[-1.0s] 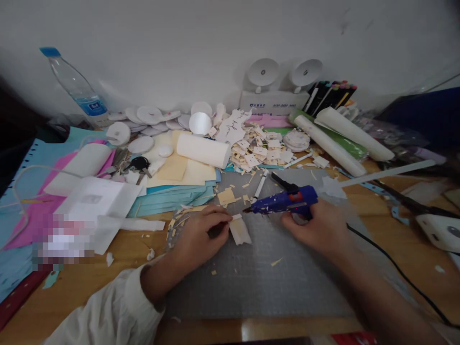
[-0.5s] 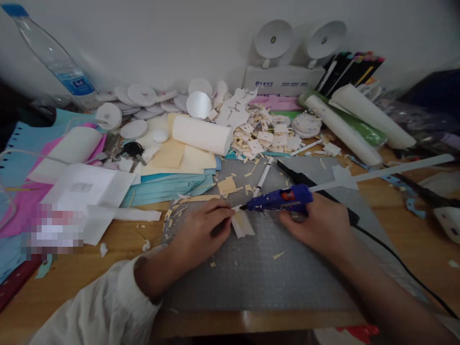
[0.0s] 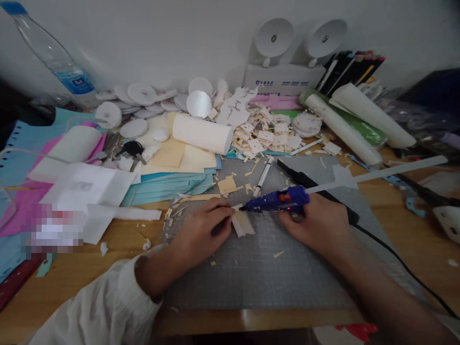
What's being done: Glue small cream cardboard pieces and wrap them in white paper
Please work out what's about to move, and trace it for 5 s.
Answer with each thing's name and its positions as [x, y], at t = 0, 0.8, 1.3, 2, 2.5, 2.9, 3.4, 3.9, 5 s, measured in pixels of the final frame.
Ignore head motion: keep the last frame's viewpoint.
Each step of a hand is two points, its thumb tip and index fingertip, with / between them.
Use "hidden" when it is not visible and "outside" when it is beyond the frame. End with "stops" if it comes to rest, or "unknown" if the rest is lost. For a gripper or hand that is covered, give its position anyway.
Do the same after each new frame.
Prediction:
blue hot glue gun: [285, 199] [286, 208] [380, 180] [382, 194] stops
cream cardboard piece with white paper wrap: [242, 222] [242, 221] [240, 224] [237, 242] [235, 245] [234, 248] [235, 248] [236, 240] [238, 229]
left hand: [228, 219]/[239, 215] [230, 218]/[239, 215] [228, 213]/[233, 211] [234, 223]/[228, 215] [234, 225]/[227, 216] [236, 229]/[230, 217] [237, 231]/[226, 222] [237, 227]/[234, 226] [236, 225]/[237, 231]
right hand: [285, 205]/[292, 205] [293, 209]/[296, 211] [343, 192]/[353, 195] [396, 260]/[388, 255] [249, 218]/[249, 233] [247, 227]/[249, 237] [246, 230]/[246, 236] [244, 227]/[248, 231] [243, 227]/[248, 233]

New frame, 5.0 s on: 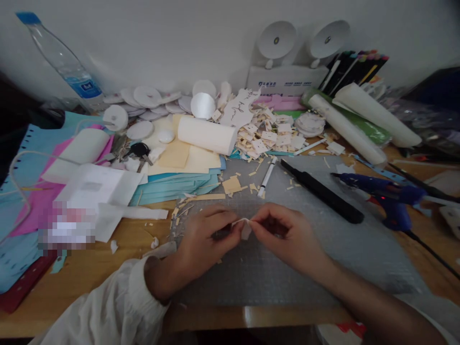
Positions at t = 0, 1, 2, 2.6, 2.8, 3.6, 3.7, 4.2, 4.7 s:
cream cardboard piece with white paper wrap: [244, 227] [242, 216] [245, 234] [244, 236] [243, 233] [249, 238] [248, 230] [247, 224] [246, 221]
left hand: [242, 223]/[243, 229] [240, 220]/[246, 214] [237, 210]/[239, 227] [242, 215]/[237, 234] [241, 214]/[237, 232] [247, 230]/[244, 232] [245, 225]/[242, 227] [249, 227]/[245, 227] [251, 232]/[247, 230]
right hand: [249, 225]/[254, 231] [257, 226]/[242, 214] [257, 236]/[237, 223] [248, 229]/[260, 248] [243, 234]/[259, 255] [254, 222]/[262, 234] [257, 220]/[261, 229] [252, 221]/[259, 227] [252, 217]/[260, 231]

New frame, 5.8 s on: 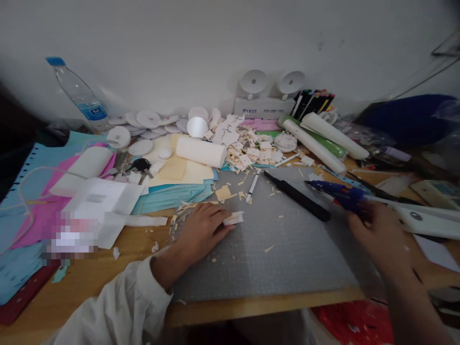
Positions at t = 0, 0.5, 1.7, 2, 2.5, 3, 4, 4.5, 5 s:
blue hot glue gun: [346, 196] [380, 168] [269, 202] [269, 203] [271, 203] [267, 205] [297, 186] [364, 206] [355, 202]
right hand: [346, 210]/[351, 204] [335, 176]/[353, 180] [266, 206]/[273, 200] [269, 206]/[272, 199] [272, 204]/[274, 199] [269, 205]/[272, 200] [289, 196]/[296, 194] [351, 213]/[366, 218] unknown

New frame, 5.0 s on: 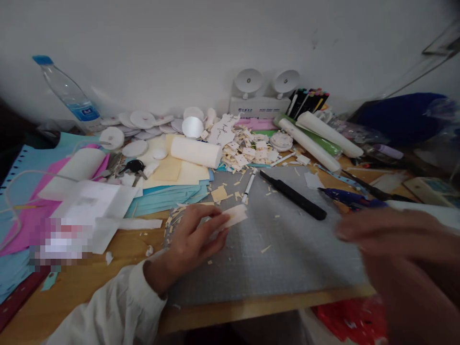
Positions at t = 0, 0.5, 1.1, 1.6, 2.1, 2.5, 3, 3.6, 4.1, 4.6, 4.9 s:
cream cardboard piece with white paper wrap: [234, 216] [238, 221] [239, 222] [236, 223] [231, 227] [229, 219] [225, 227] [227, 228] [227, 222] [231, 213] [229, 211]
left hand: [223, 228]/[231, 218] [223, 236]/[231, 224] [228, 235]/[235, 225] [232, 238]/[234, 229] [234, 240]/[232, 237] [229, 230]/[226, 226] [231, 229]/[230, 221] [228, 220]/[228, 229] [227, 219]/[227, 225] [230, 223]/[225, 224] [224, 215]/[225, 220]

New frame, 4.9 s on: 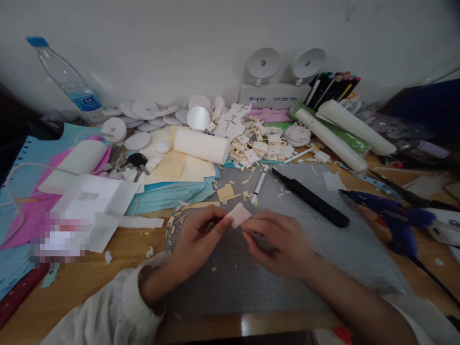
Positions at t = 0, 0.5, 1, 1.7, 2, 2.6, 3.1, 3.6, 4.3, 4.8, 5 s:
cream cardboard piece with white paper wrap: [238, 216] [238, 226] [241, 220] [229, 206] [248, 191] [263, 193] [253, 199] [258, 189] [240, 222] [233, 224] [240, 210]
left hand: [231, 219]/[232, 225] [229, 224]/[231, 232] [232, 227]/[237, 209] [225, 212]/[229, 198] [246, 195]/[248, 184] [238, 215]/[242, 194] [137, 296]/[149, 277] [165, 259]/[180, 246] [238, 220]/[238, 212] [228, 229]/[232, 212] [216, 212]/[220, 198]
right hand: [247, 234]/[243, 235] [244, 220]/[246, 222] [245, 215]/[249, 223] [299, 170]/[289, 181] [263, 198]/[260, 197] [275, 197]/[270, 195] [260, 199]/[255, 194] [265, 190]/[260, 186] [244, 216]/[241, 212] [239, 225]/[238, 216] [246, 208]/[246, 205]

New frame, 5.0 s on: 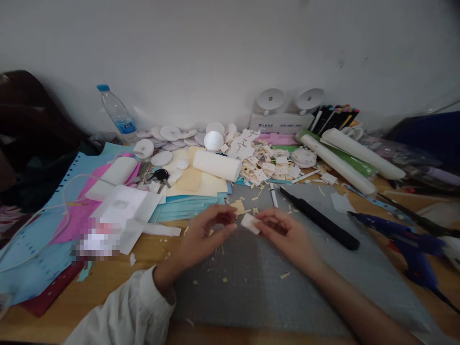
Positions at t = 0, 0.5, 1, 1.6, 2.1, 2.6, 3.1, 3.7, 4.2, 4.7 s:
cream cardboard piece with white paper wrap: [251, 223] [273, 193] stops
short thick white paper roll: [217, 165] [217, 165] [217, 165] [217, 165] [216, 166] [225, 171] stops
white paper sheet with cut corner: [127, 216] [127, 216] [127, 216] [127, 216] [127, 216] [127, 216] [127, 216] [115, 217] [72, 218] [248, 247]
left hand: [231, 223]/[234, 211] [201, 197]/[205, 191] [205, 206]/[212, 201] [198, 204]/[205, 198] [211, 211]/[219, 212] [114, 228]/[119, 217] [56, 248]/[61, 239] [84, 212]/[84, 216] [53, 228]/[58, 229] [217, 194]/[229, 180]
right hand: [257, 221]/[257, 218] [267, 209]/[257, 201] [239, 204]/[236, 206] [244, 161]/[241, 152] [230, 179]/[237, 164] [243, 186]/[248, 164] [257, 206]/[256, 189] [266, 228]/[261, 214] [247, 249]/[244, 218] [259, 235]/[261, 234]

